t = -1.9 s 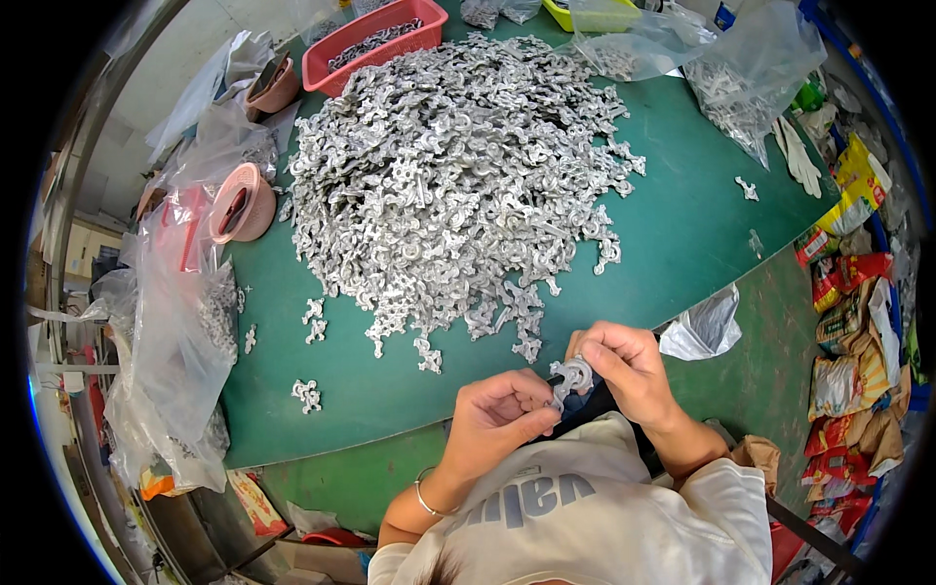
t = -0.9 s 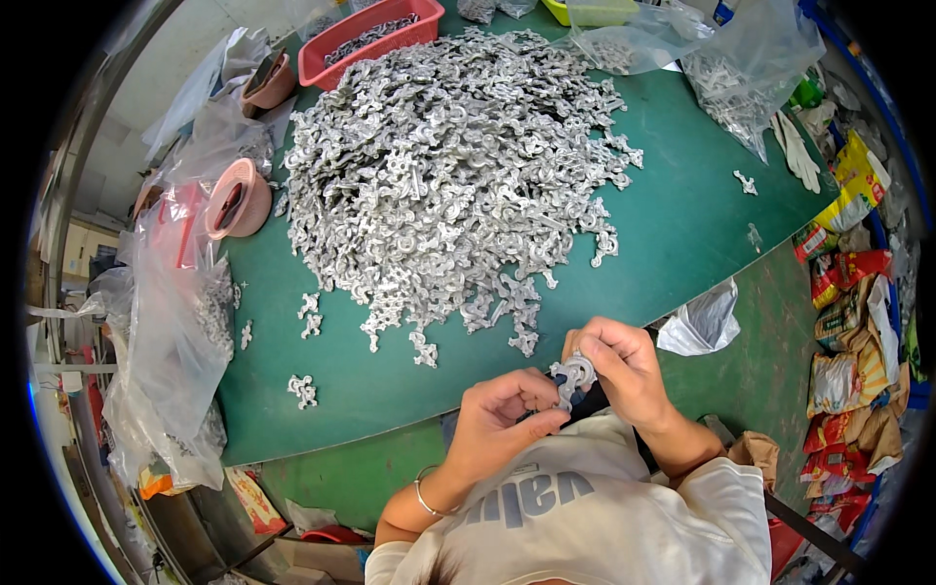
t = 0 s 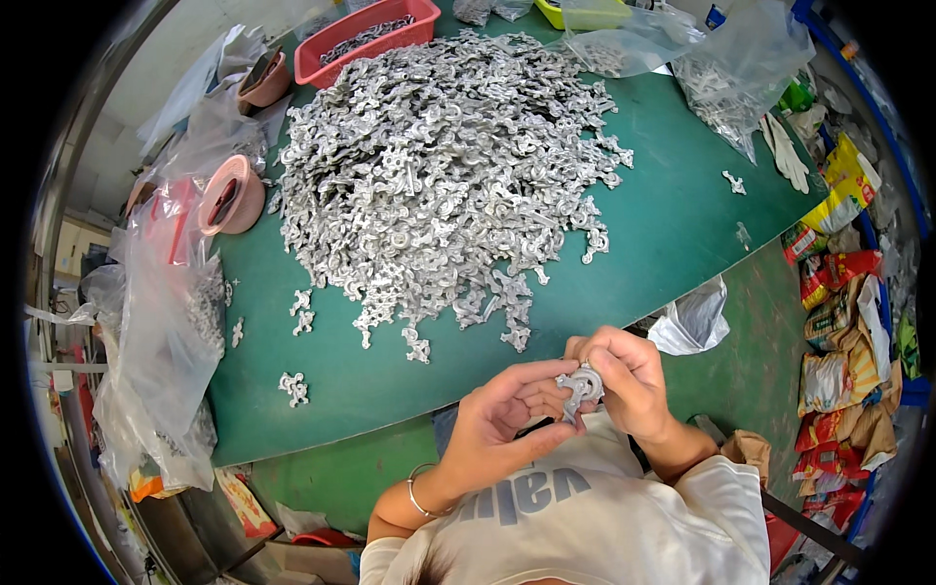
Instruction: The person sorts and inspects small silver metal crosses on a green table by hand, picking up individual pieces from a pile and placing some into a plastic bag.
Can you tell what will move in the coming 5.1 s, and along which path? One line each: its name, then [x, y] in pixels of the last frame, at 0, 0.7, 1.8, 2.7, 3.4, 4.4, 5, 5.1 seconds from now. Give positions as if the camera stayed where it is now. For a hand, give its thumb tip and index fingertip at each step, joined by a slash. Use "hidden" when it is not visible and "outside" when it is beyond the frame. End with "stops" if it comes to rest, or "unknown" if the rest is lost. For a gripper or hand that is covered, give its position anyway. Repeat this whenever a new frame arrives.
small silver metal cross: [581, 389] [580, 382] [576, 304] [563, 375] [314, 361] [296, 376] stops
small silver metal cross: [595, 243] [595, 243] [595, 243] [595, 243] [601, 242] [538, 357] [565, 391] [564, 392]
small silver metal cross: hidden hidden hidden hidden hidden [605, 368] [612, 352] [611, 350]
left hand: [570, 432]/[573, 363] [567, 423]/[572, 356] [560, 360]/[543, 314] [536, 391]/[542, 376] [314, 385]/[305, 375] [533, 367]/[541, 337] [545, 396]/[585, 394] [543, 395]/[584, 393]
right hand: [598, 352]/[586, 376] [596, 346]/[584, 372] [582, 306]/[585, 302] [586, 350]/[581, 355] [593, 266]/[618, 231] [560, 362]/[559, 338] [578, 349]/[563, 353] [579, 349]/[564, 353]

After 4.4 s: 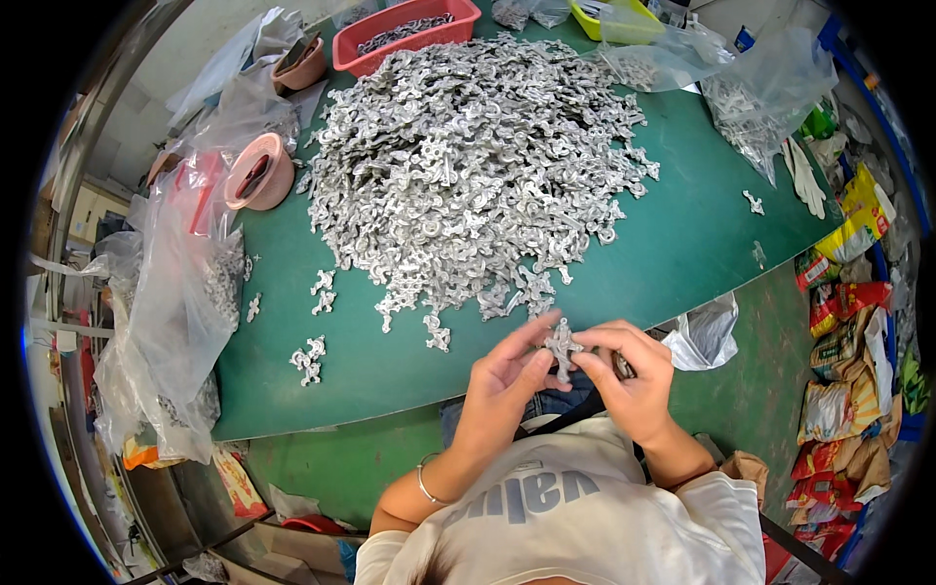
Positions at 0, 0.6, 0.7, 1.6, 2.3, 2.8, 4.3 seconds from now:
small silver metal cross: [563, 347] [589, 378] [588, 379] [591, 381] [630, 394] [634, 399] [614, 387]
small silver metal cross: [623, 366] [631, 349] [630, 347] [633, 352] hidden hidden [663, 378]
left hand: [553, 360]/[562, 332] [565, 386]/[603, 388] [564, 385]/[601, 387] [566, 384]/[598, 385] [614, 409]/[642, 406] [620, 412]/[643, 410] [596, 407]/[598, 375]
right hand: [580, 356]/[581, 333] [599, 344]/[585, 347] [600, 344]/[585, 347] [605, 349]/[595, 355] [651, 350]/[626, 365] [656, 354]/[632, 370] [631, 378]/[628, 359]

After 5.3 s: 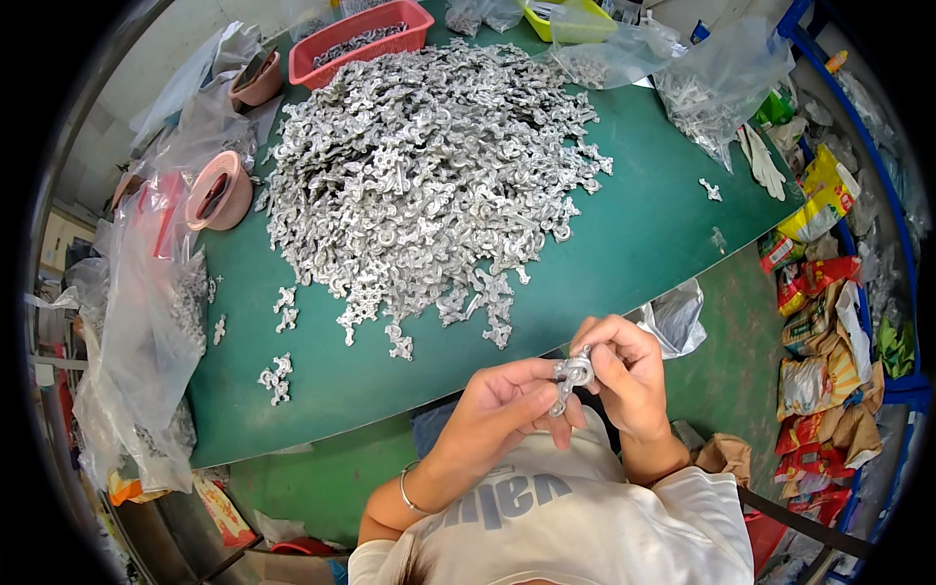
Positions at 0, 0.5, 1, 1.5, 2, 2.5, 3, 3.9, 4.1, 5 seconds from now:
small silver metal cross: [572, 376] [572, 369] [539, 342] [545, 344] [491, 335] [496, 362] [506, 367] [510, 378] [509, 379] [512, 387]
small silver metal cross: [560, 222] [560, 222] [560, 222] [567, 237] [566, 311] [547, 361] [561, 371] [568, 381] [567, 383] [570, 389]
left hand: [549, 389]/[581, 377] [548, 382]/[581, 374] [525, 358]/[544, 339] [528, 358]/[549, 339] [497, 348]/[509, 323] [525, 367]/[527, 351] [531, 370]/[538, 363] [536, 385]/[545, 365] [536, 387]/[545, 369] [546, 397]/[561, 373]
right hand: [592, 353]/[579, 353] [588, 334]/[574, 351] [570, 239]/[583, 228] [570, 248]/[582, 224] [579, 308]/[576, 289] [568, 354]/[567, 352] [575, 376]/[579, 361] [569, 394]/[586, 371] [565, 396]/[585, 373] [585, 394]/[588, 373]

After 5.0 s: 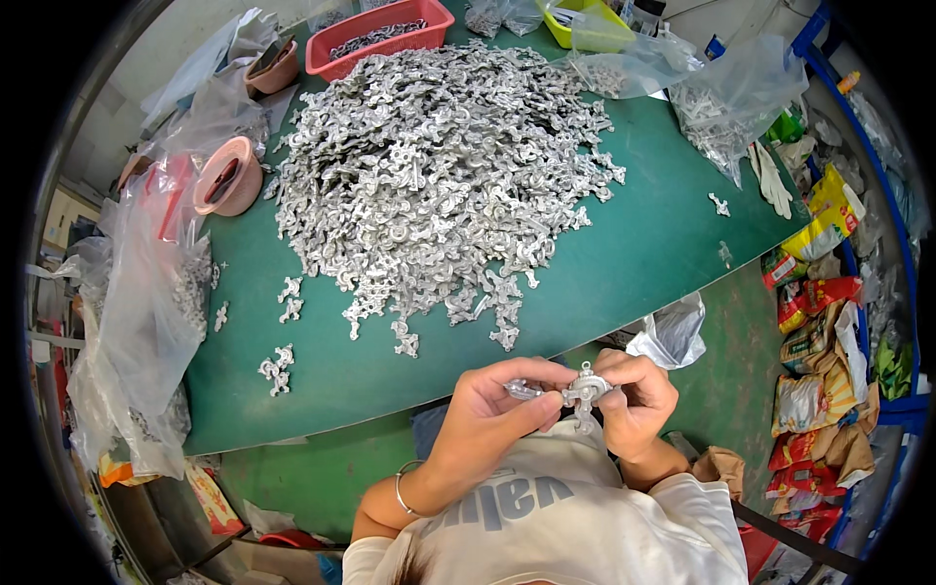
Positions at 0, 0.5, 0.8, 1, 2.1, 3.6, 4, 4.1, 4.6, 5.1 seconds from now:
small silver metal cross: [522, 389] [528, 359] [539, 367] [544, 374] [561, 378] [583, 384] [580, 379] [556, 360] [539, 371] [531, 367]
small silver metal cross: [585, 392] [596, 357] [607, 354] [632, 352] [575, 275] stops
small silver metal cross: hidden hidden hidden hidden [618, 385] hidden hidden [602, 358] [595, 365] [593, 371]
left hand: [556, 400]/[571, 376] [548, 379]/[552, 326] [551, 387]/[558, 331] [554, 392]/[567, 334] [556, 408]/[556, 354] [557, 408]/[576, 389] [551, 406]/[568, 389] [538, 389]/[551, 372] [548, 396]/[538, 371] [555, 407]/[533, 365]
right hand: [594, 399]/[597, 378] [610, 352]/[602, 349] [627, 337]/[613, 340] [649, 336]/[634, 339] [571, 391]/[575, 364] [600, 351]/[598, 366] [607, 340]/[588, 355] [620, 323]/[587, 326] [629, 343]/[607, 302] [624, 352]/[603, 307]

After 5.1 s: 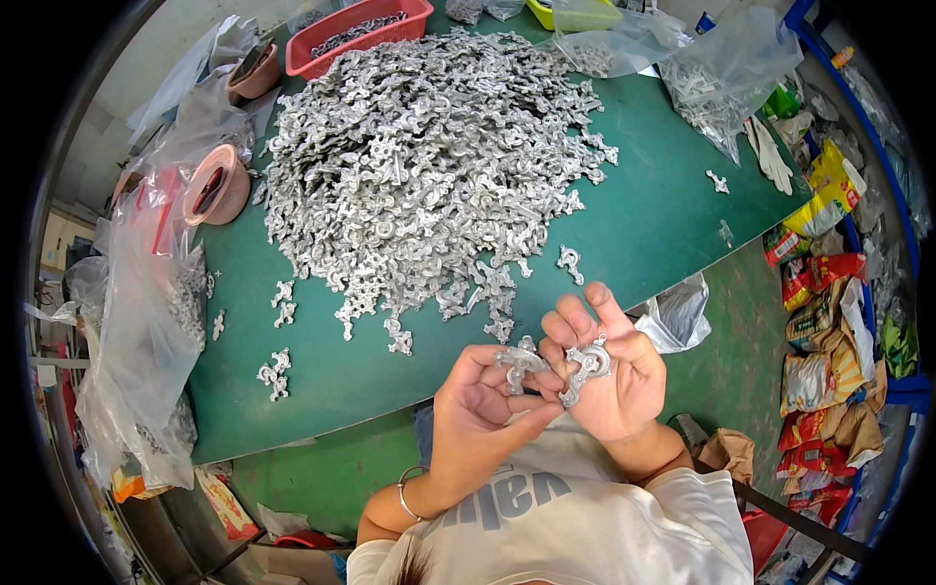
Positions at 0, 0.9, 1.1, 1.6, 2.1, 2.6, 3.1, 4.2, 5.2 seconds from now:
small silver metal cross: [522, 363] [500, 359] [513, 353] [550, 357] [563, 374] [567, 381] stops
small silver metal cross: [586, 366] [578, 365] [566, 369] [584, 393] [584, 410] [583, 414] [581, 411] stops
left hand: [550, 403]/[524, 360] [543, 408]/[511, 350] [540, 405]/[519, 352] [539, 397]/[543, 362] [544, 417]/[552, 378] [545, 424]/[554, 385] [543, 423]/[553, 390] [531, 401]/[557, 382] [528, 401]/[554, 387]
right hand: [619, 344]/[595, 297] [619, 347]/[575, 316] [597, 335]/[566, 328] [605, 335]/[566, 310] [589, 368]/[566, 336] [594, 373]/[571, 344] [592, 383]/[572, 351] [594, 378]/[574, 346] [592, 377]/[572, 354]

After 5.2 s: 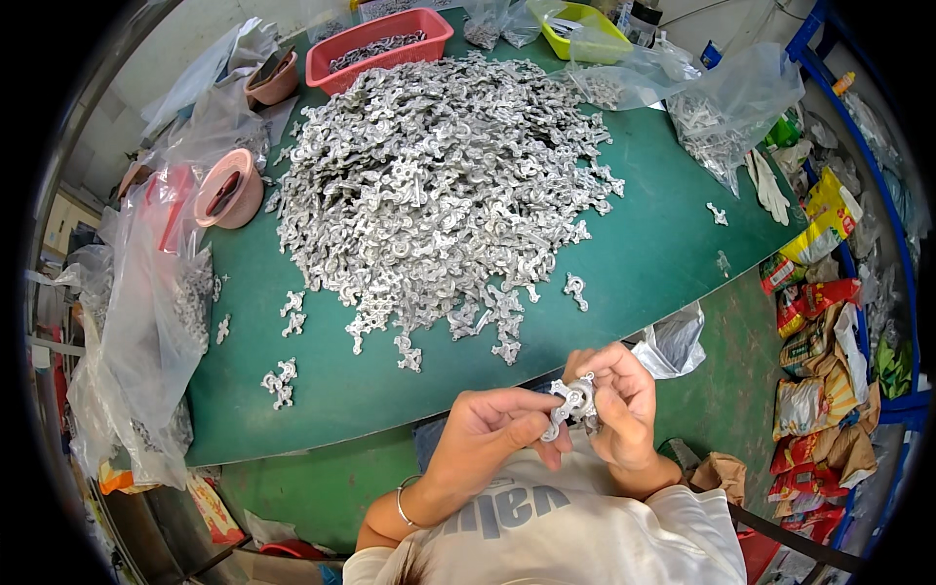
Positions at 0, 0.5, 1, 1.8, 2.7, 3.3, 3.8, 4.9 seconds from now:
small silver metal cross: [570, 402] [568, 402] [563, 400] [561, 396] [560, 394] [564, 394] [567, 389] [571, 380]
small silver metal cross: [589, 421] [587, 421] [581, 417] [574, 419] [569, 421] [571, 420] [580, 414] [590, 407]
right hand: [598, 396]/[580, 375] [598, 395]/[577, 376] [592, 392]/[576, 377] [588, 388]/[574, 375] [593, 389]/[572, 379] [597, 391]/[573, 378] [589, 395]/[586, 363] [596, 369]/[583, 361]

